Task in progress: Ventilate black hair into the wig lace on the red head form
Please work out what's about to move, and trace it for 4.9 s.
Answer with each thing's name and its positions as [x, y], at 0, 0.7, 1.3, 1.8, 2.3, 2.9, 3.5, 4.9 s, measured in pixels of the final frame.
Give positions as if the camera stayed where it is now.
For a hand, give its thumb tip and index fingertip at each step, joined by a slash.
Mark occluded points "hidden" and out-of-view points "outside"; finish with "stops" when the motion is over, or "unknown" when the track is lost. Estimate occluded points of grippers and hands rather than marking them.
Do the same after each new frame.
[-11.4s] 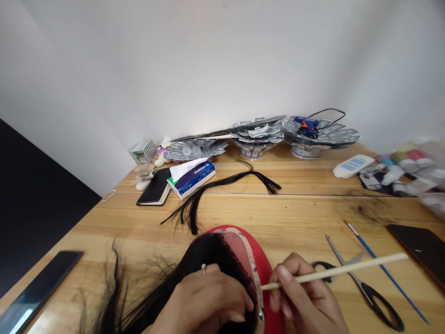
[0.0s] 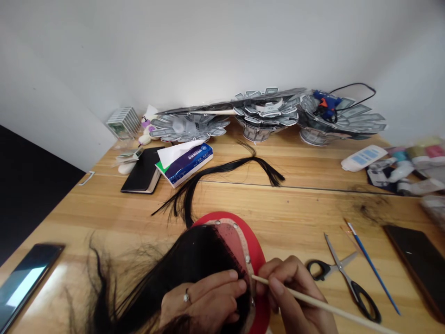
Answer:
wooden-handled ventilating needle: [327, 307] [360, 315] [360, 316] [357, 309] [355, 306] [356, 304] [351, 300] [342, 290]
left hand: [222, 293]/[240, 306] [228, 274]/[236, 291] [239, 280]/[237, 278] [241, 280]/[238, 254] [238, 278]/[243, 286] [243, 285]/[247, 291] [235, 291]/[244, 284] [233, 296]/[239, 287]
right hand: [272, 272]/[273, 293] [269, 270]/[267, 288] [270, 273]/[265, 288] [271, 271]/[266, 285] [271, 271]/[268, 285] [274, 271]/[270, 284] [273, 269]/[270, 281] [273, 265]/[269, 274]

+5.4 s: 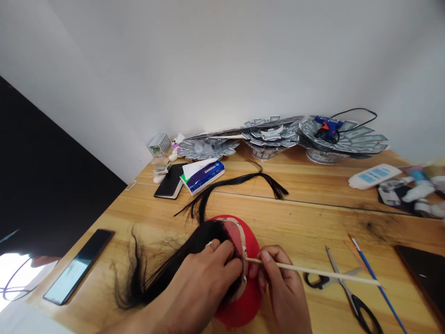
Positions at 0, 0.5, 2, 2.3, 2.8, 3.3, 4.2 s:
wooden-handled ventilating needle: [313, 271] [305, 265] [311, 275] [303, 265] [306, 268] [305, 269] [295, 248]
left hand: [228, 271]/[235, 282] [229, 273]/[237, 291] [230, 262]/[237, 278] [231, 265]/[236, 277] [228, 269]/[231, 285] [229, 268]/[232, 282] [233, 266]/[237, 275]

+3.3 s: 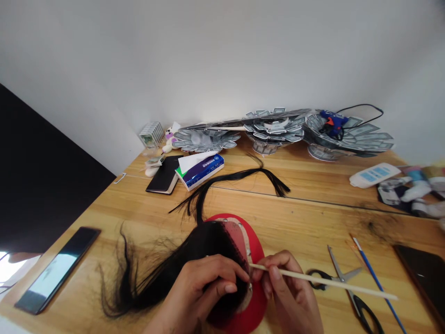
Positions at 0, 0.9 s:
wooden-handled ventilating needle: [323, 282] [308, 256]
left hand: [237, 283]/[240, 297] [239, 277]/[245, 288]
right hand: [271, 262]/[265, 270] [272, 252]/[268, 271]

